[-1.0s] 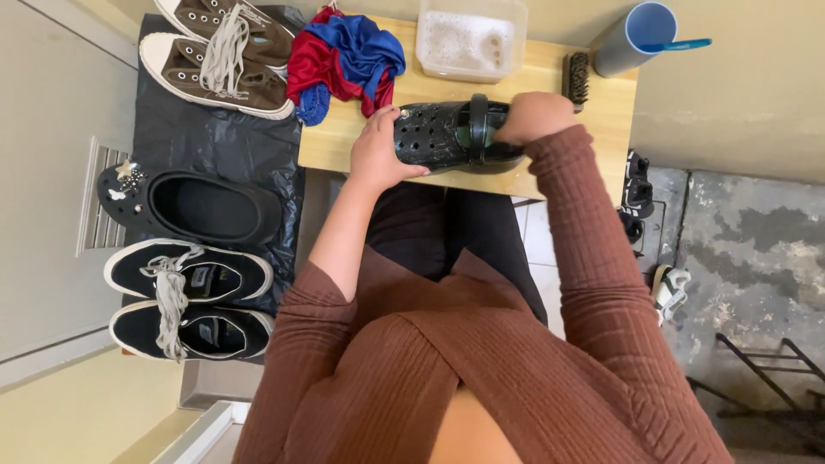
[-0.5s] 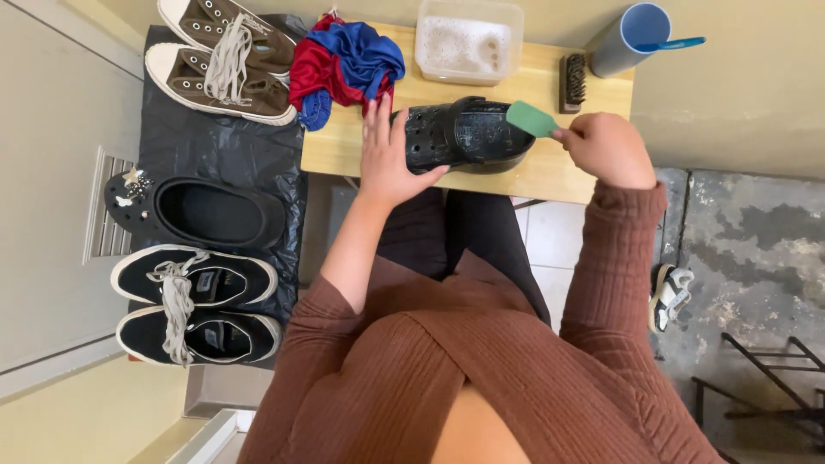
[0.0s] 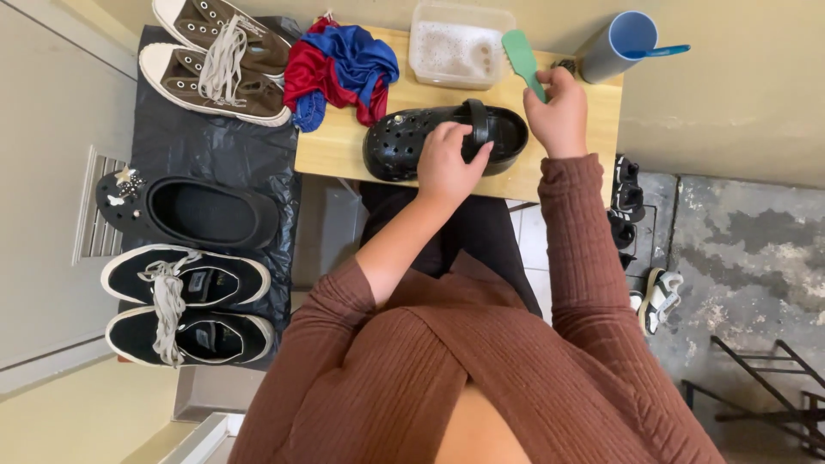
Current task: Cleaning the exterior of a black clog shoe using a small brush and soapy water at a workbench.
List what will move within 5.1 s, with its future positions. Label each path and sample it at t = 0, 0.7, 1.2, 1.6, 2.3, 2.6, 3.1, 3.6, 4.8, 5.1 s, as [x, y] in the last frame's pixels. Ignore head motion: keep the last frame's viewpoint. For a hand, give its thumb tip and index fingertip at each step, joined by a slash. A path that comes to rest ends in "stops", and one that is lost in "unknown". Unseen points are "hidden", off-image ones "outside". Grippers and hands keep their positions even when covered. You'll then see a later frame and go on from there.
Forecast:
green scrub brush: [525, 64] [497, 58] [514, 58] [495, 125] [488, 142] [492, 126] [489, 149] [490, 139] [487, 132] [486, 152]
left hand: [487, 145]/[469, 130] [472, 150]/[463, 166] [472, 163]/[458, 171] [468, 168]/[456, 170] [463, 173]/[451, 177] [465, 178]/[452, 182] [460, 169]/[449, 175] [457, 165]/[449, 173] [456, 164]/[450, 168] [458, 164]/[449, 165]
right hand: [529, 88]/[535, 81] [505, 74]/[508, 66] [518, 77]/[526, 80] [509, 140]/[513, 139] [501, 151]/[504, 145] [506, 136]/[511, 134] [506, 157]/[512, 158] [504, 145]/[512, 149] [501, 140]/[511, 144] [495, 160]/[501, 153]

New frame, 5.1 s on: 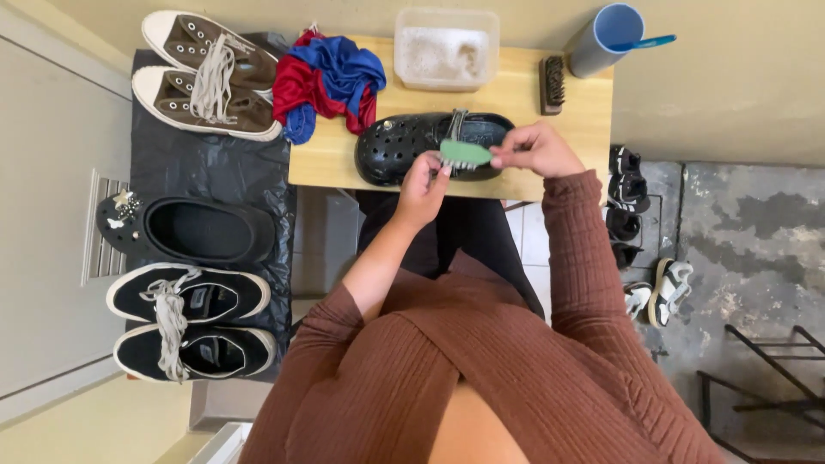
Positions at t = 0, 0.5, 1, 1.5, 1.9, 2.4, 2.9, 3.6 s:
green scrub brush: [474, 155] [478, 142] [507, 120] [471, 171] [471, 182] [465, 170] [477, 186] [466, 175]
left hand: [447, 168]/[439, 170] [448, 166]/[442, 167] [455, 167]/[452, 150] [446, 120]/[442, 95] [451, 123]/[442, 94] [452, 123]/[441, 99] [453, 122]/[439, 99] [448, 118]/[436, 101]
right hand: [484, 163]/[490, 155] [491, 159]/[497, 157] [517, 142]/[524, 138] [479, 190]/[484, 194] [486, 193]/[488, 199] [478, 186]/[484, 187] [491, 195]/[495, 202] [481, 185]/[490, 193]

